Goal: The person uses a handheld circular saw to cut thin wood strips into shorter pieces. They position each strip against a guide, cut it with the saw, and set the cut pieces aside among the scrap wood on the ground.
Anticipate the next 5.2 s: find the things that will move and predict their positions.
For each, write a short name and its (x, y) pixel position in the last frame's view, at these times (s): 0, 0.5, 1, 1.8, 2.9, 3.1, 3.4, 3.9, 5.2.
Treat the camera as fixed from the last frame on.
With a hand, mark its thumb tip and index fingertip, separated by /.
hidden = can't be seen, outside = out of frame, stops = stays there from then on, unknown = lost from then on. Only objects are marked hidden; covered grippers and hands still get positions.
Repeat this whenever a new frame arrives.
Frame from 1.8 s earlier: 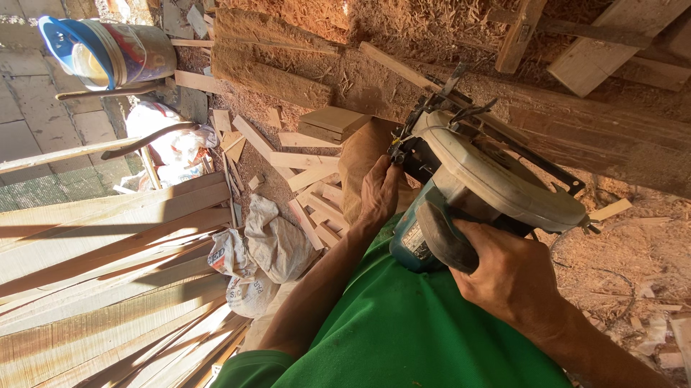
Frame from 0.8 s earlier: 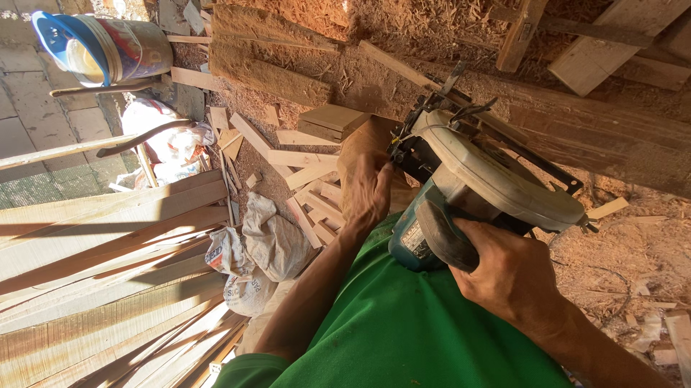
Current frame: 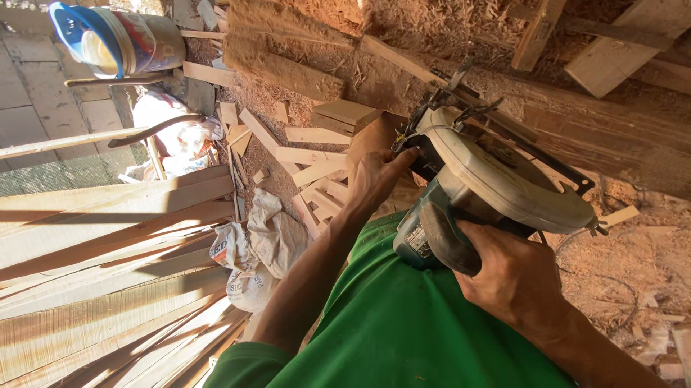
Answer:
teal and silver circular saw: (480, 183) (458, 181) (396, 189) (381, 193) (371, 195) (368, 195) (365, 196) (360, 194) (350, 191)
left hand: (411, 154)/(401, 175) (388, 163)/(368, 170) (337, 159)/(336, 167) (311, 167)/(317, 175) (303, 171)/(308, 172) (302, 169)/(308, 168) (299, 170)/(305, 167) (297, 170)/(303, 169) (288, 163)/(295, 168)
right hand: (454, 264)/(461, 222) (447, 266)/(448, 220) (391, 261)/(385, 222) (373, 273)/(372, 238) (370, 256)/(362, 236) (366, 256)/(360, 236) (362, 256)/(357, 235) (357, 254)/(350, 233) (340, 248)/(332, 224)

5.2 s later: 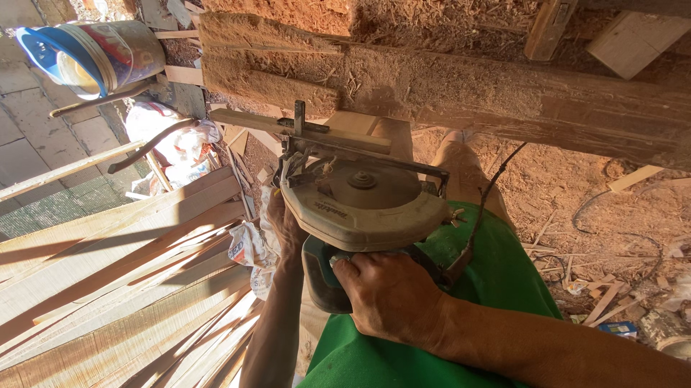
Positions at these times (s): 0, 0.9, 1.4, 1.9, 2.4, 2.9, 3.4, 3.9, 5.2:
teal and silver circular saw: (360, 216) (347, 215) (343, 214) (338, 213) (335, 211) (328, 209) (315, 206) (260, 195) (510, 198)
left hand: (290, 188)/(298, 188) (282, 188)/(288, 185) (278, 187)/(284, 185) (274, 186)/(282, 185) (272, 183)/(277, 181) (267, 184)/(271, 184) (257, 184)/(263, 178) (199, 182)/(205, 171) (417, 158)/(412, 154)
right hand: (358, 293)/(346, 268) (342, 291)/(330, 267) (335, 293)/(321, 265) (328, 291)/(314, 262) (324, 290)/(313, 263) (317, 284)/(309, 264) (297, 297)/(295, 261) (267, 266)/(256, 248) (511, 284)/(513, 253)

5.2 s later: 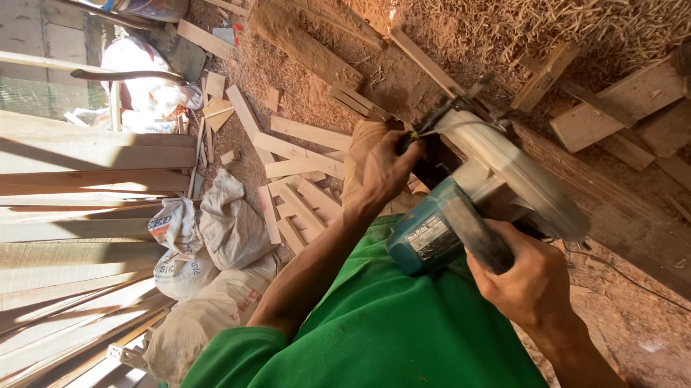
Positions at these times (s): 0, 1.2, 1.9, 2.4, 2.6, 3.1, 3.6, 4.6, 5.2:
teal and silver circular saw: (484, 185) (403, 179) (359, 182) (343, 178) (340, 178) (334, 172) (328, 166) (251, 111) (353, 95)
left hand: (419, 142)/(412, 143) (337, 146)/(339, 150) (299, 149)/(304, 152) (290, 147)/(292, 143) (290, 146)/(291, 143) (282, 141)/(284, 140) (277, 133)/(280, 135) (216, 100)/(219, 103) (268, 87)/(286, 84)
right hand: (470, 247)/(478, 223) (381, 240)/(384, 200) (355, 226)/(355, 216) (335, 220)/(340, 213) (333, 218)/(337, 210) (324, 212)/(327, 200) (314, 203)/(315, 189) (226, 143)/(231, 135) (365, 192)/(364, 141)

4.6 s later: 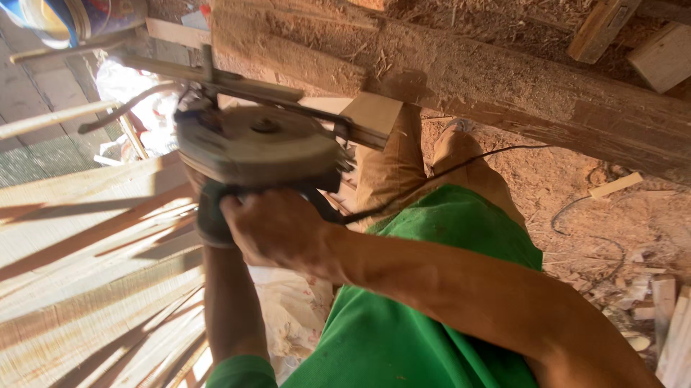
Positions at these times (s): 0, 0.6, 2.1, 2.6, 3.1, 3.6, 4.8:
teal and silver circular saw: (257, 160) (373, 177) (632, 223) (651, 257) (651, 273) (645, 271) (613, 215)
short wooden board with grooved end: (369, 117) hidden (389, 139) (384, 92) (366, 121) (371, 117) (372, 111)
left hand: (217, 150)/(222, 148) (265, 132)/(283, 115) (374, 133)/(391, 114) (352, 80)/(392, 68) (352, 100)/(378, 96) (349, 104)/(378, 95) (520, 144)/(519, 133)
right hand: (247, 229)/(248, 219) (416, 285)/(401, 237) (626, 277)/(651, 263) (632, 302)/(656, 287) (619, 310)/(642, 298) (613, 311)/(634, 303) (580, 289)/(599, 263)

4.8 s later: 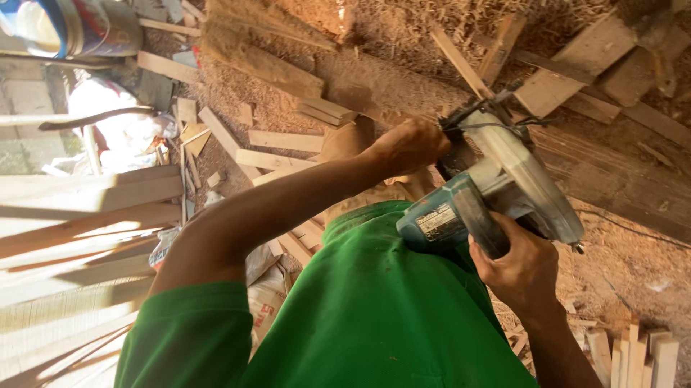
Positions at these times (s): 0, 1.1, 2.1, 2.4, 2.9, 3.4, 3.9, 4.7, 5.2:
teal and silver circular saw: (494, 185) (495, 178) (499, 191) (501, 192) (504, 191) (505, 191) (506, 193) (501, 186) (488, 186)
left hand: (435, 146)/(433, 135) (444, 167)/(428, 141) (426, 158)/(429, 157) (432, 156)/(435, 162) (434, 152)/(433, 163) (439, 151)/(438, 163) (439, 152)/(439, 164) (454, 151)/(435, 160) (443, 157)/(426, 155)
right hand: (471, 234)/(482, 210) (474, 234)/(485, 212) (480, 243)/(491, 220) (481, 246)/(491, 223) (484, 245)/(494, 223) (486, 246)/(497, 221) (487, 246)/(496, 226) (482, 248)/(492, 219) (474, 250)/(482, 219)

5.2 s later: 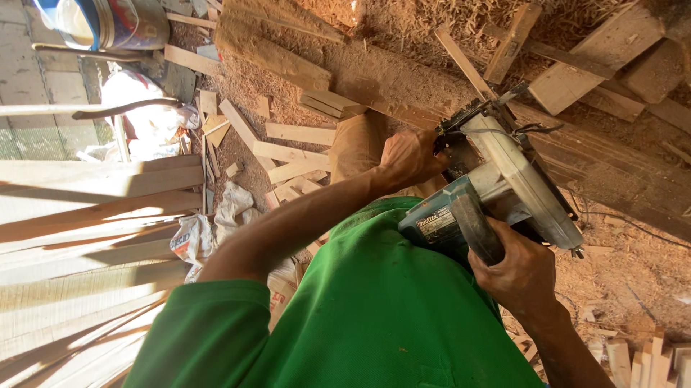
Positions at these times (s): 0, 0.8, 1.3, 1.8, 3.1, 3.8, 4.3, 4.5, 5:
teal and silver circular saw: (491, 183) (377, 167) (369, 164) (360, 174) (332, 171) (320, 168) (291, 154) (265, 141) (285, 135)
left hand: (447, 152)/(430, 149) (324, 141)/(315, 144) (311, 142)/(311, 145) (299, 152)/(298, 159) (272, 141)/(274, 132) (262, 137)/(267, 135) (243, 133)/(243, 126) (214, 124)/(219, 115) (189, 132)/(215, 120)
right hand: (471, 248)/(482, 217) (375, 223)/(370, 188) (358, 225)/(354, 192) (349, 237)/(341, 208) (321, 229)/(319, 207) (306, 224)/(306, 203) (273, 202)/(273, 184) (243, 190)/(241, 168) (307, 215)/(294, 168)

